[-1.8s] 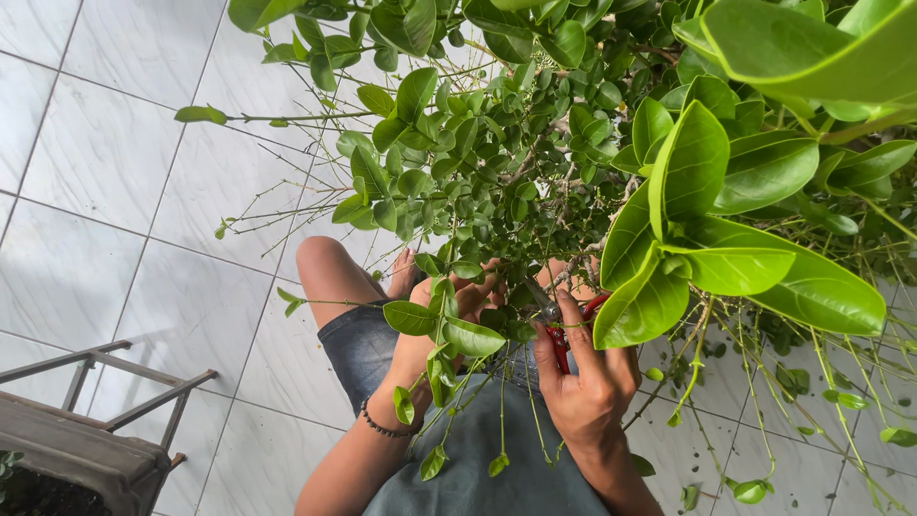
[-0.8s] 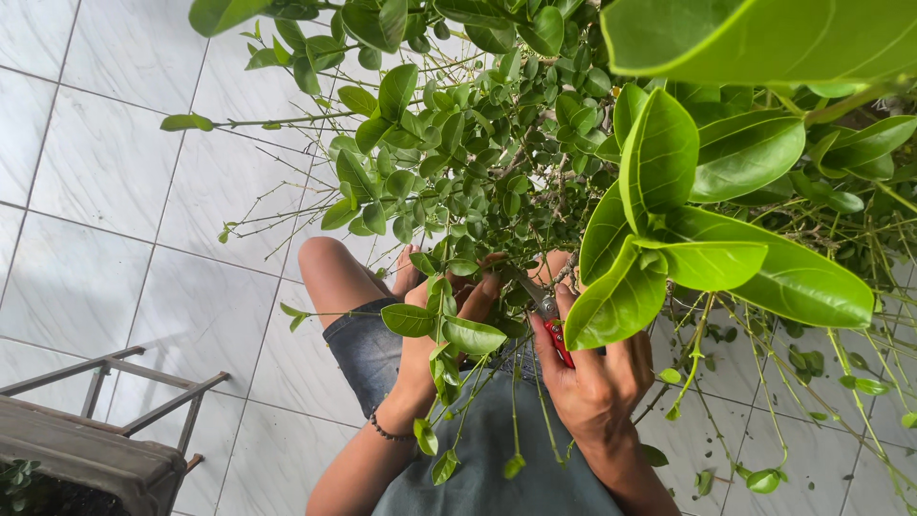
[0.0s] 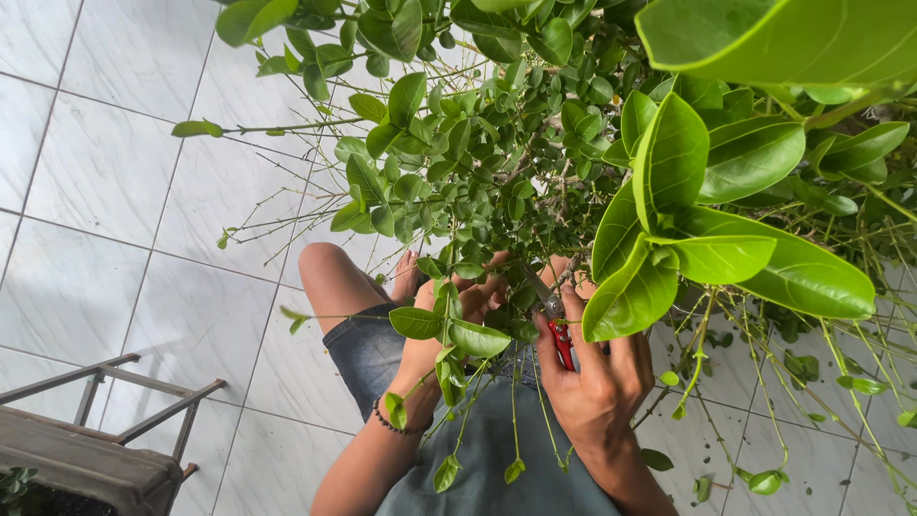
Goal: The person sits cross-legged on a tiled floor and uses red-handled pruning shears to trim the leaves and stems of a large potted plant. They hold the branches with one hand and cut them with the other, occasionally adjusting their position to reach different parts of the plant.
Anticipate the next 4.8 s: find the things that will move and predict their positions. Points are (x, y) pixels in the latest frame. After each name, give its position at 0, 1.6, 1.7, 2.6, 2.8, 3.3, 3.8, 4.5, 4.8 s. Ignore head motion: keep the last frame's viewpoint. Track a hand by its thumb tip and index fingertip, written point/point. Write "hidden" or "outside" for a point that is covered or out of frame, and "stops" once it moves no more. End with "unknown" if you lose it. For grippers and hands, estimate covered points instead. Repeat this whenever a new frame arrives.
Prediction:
red-handled pruning shears: (555, 314) (560, 305) (561, 306) (787, 352) (576, 275) (562, 274) (571, 270) (559, 270) (567, 281)
left hand: (496, 278)/(496, 297) (507, 292)/(514, 275) (496, 275)/(504, 287) (507, 297)/(514, 261) (496, 278)/(508, 245) (493, 286)/(481, 277) (499, 289)/(512, 262) (503, 293)/(506, 272) (490, 288)/(500, 264)
right hand: (544, 314)/(564, 291) (538, 303)/(569, 283) (545, 307)/(571, 287) (767, 400)/(791, 291) (580, 306)/(587, 248) (557, 290)/(569, 243) (575, 301)/(575, 237) (566, 289)/(569, 232) (575, 312)/(571, 247)

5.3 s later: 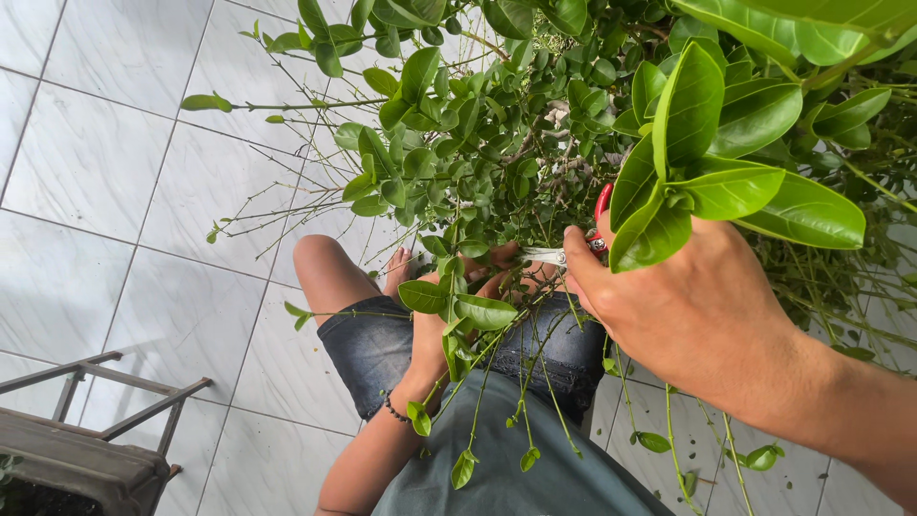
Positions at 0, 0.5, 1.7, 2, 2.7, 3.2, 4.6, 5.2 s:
red-handled pruning shears: (567, 257) (565, 250) (563, 262) (568, 261) (577, 249) (582, 279) (598, 297) (599, 290)
left hand: (500, 278)/(506, 255) (502, 268)/(504, 255) (503, 273)/(501, 274) (501, 274)/(486, 288) (495, 289)/(474, 258) (465, 259)/(456, 220) (481, 246)/(476, 233) (474, 277)/(473, 230)
right hand: (623, 265)/(574, 235) (651, 257)/(568, 235) (642, 253)/(565, 250) (620, 241)/(574, 239) (595, 267)/(642, 290) (566, 279)/(606, 294) (573, 279)/(597, 288) (570, 280)/(600, 281)

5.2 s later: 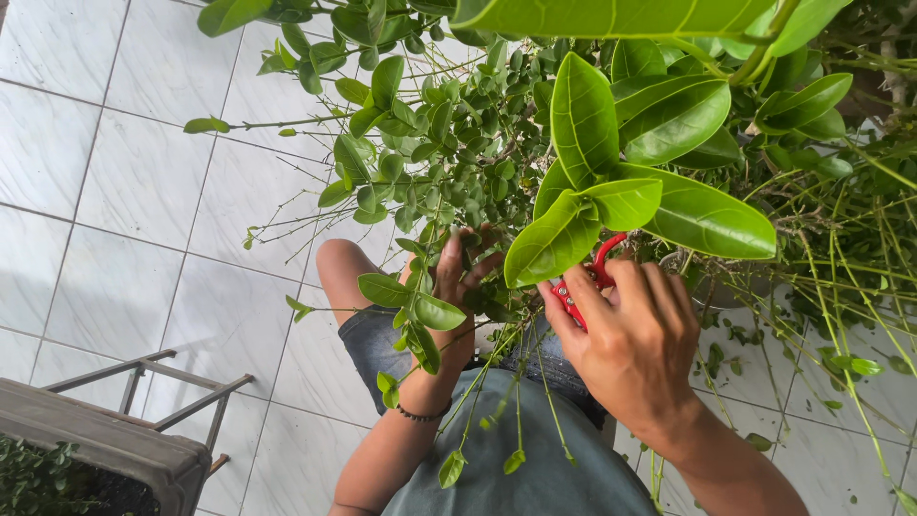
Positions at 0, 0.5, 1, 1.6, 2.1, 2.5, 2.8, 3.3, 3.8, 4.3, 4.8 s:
red-handled pruning shears: (573, 290) (562, 288) (564, 287) (563, 289) (556, 291) (557, 291) (558, 288) (555, 290) (554, 288) (552, 292) (546, 286)
left hand: (454, 278)/(456, 231) (446, 249)/(466, 229) (445, 242)/(467, 235) (450, 244)/(475, 234) (459, 243)/(462, 255) (455, 250)/(471, 236) (454, 255)/(477, 253) (445, 250)/(469, 240) (449, 258)/(465, 251) (442, 245)/(439, 255) (420, 260)/(455, 231)
right hand: (545, 279)/(572, 280) (532, 282)/(564, 280) (535, 276)/(565, 275) (535, 282)/(564, 273) (532, 280)/(556, 274) (536, 283)/(554, 269) (538, 284)/(553, 262) stops

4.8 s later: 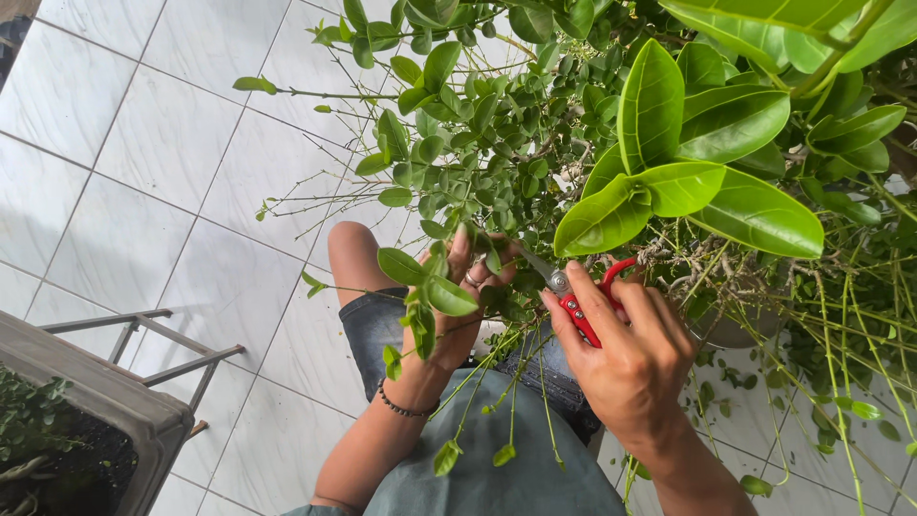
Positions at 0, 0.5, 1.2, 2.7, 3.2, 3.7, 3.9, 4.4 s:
red-handled pruning shears: (565, 290) (564, 298) (567, 298) (545, 296) (551, 300) stops
leafy green sprig: (424, 288) (424, 288) (424, 288) (424, 288) (424, 288) (424, 288) (446, 295) (463, 297)
left hand: (441, 249)/(479, 226) (449, 267)/(467, 250) (486, 271)/(471, 267) (448, 307)/(459, 255) (449, 267)/(448, 252) (457, 292)/(444, 249) (465, 283)/(460, 258) (479, 282)/(461, 273)
right hand: (549, 290)/(570, 268) (550, 302)/(566, 275) (549, 303)/(569, 276) (528, 297)/(548, 270) (533, 300)/(554, 275) (531, 301)/(552, 274) (528, 301)/(550, 277) (536, 304)/(553, 278)

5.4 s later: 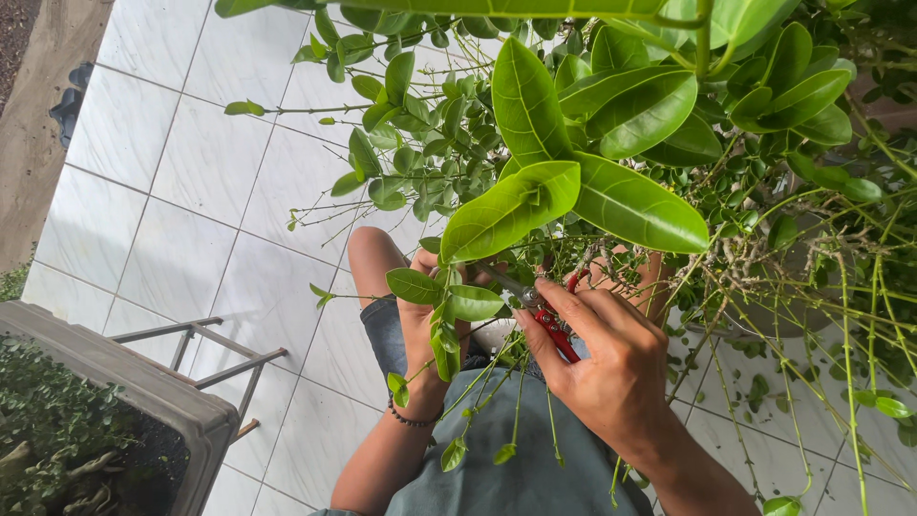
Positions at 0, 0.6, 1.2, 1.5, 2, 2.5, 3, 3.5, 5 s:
red-handled pruning shears: (537, 305) (525, 313) (515, 309) (509, 311) (511, 309) (513, 311) (528, 317) (527, 325) (525, 309)
leafy green sprig: (444, 300) (327, 246) (322, 258) (330, 258) (353, 277) (358, 282) (378, 295) (392, 289) (414, 299)
left hand: (469, 291)/(446, 277) (408, 266)/(409, 214) (426, 278)/(409, 222) (433, 262)/(418, 212) (434, 258)/(432, 225) (440, 260)/(438, 228) (432, 287)/(449, 259) (421, 278)/(449, 237) (460, 258)/(460, 248)
right hand: (524, 310)/(541, 285) (510, 314)/(525, 290) (500, 309)/(522, 286) (493, 311)/(514, 288) (498, 309)/(516, 288) (501, 312)/(520, 291) (513, 311)/(530, 289) (515, 327)/(530, 303) (510, 306)/(526, 286)

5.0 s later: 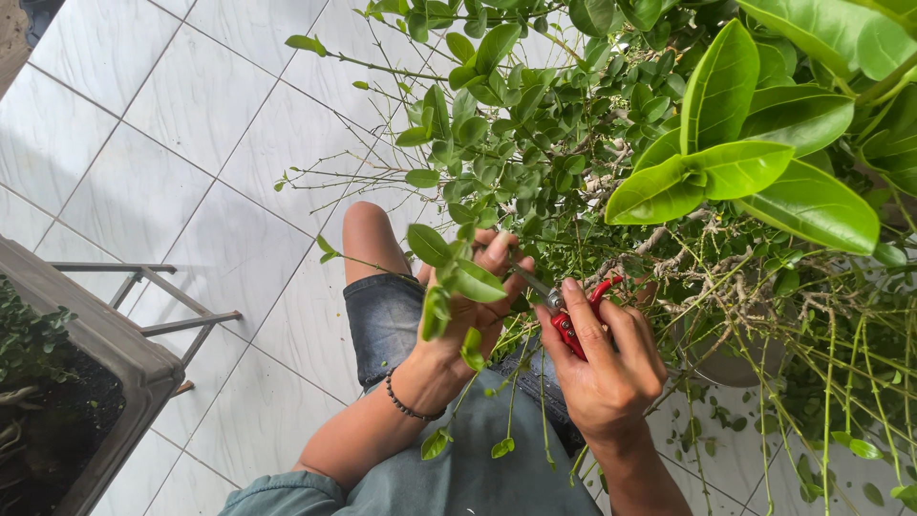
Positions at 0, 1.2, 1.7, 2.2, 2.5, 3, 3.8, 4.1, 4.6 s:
red-handled pruning shears: (560, 307) (566, 265) (535, 235) (531, 232) (544, 230) (531, 224) (520, 233) (534, 244) (527, 244)
leafy green sprig: (449, 277) (417, 257) (382, 247) (391, 252) (424, 264) (435, 265) (407, 257) stops
left hand: (497, 247)/(492, 238) (436, 229)/(446, 213) (420, 211)/(451, 196) (428, 219)/(464, 200) (451, 239)/(474, 191) (455, 241)/(473, 178) (429, 234)/(438, 231) (433, 237)/(453, 209) (439, 237)/(469, 204)
right hand: (542, 301)/(568, 284) (545, 263)/(576, 233) (523, 240)/(545, 208) (519, 233)/(538, 206) (527, 239)/(552, 201) (524, 235)/(541, 196) (512, 238)/(528, 208) (522, 251)/(542, 225) (518, 249)/(536, 222)

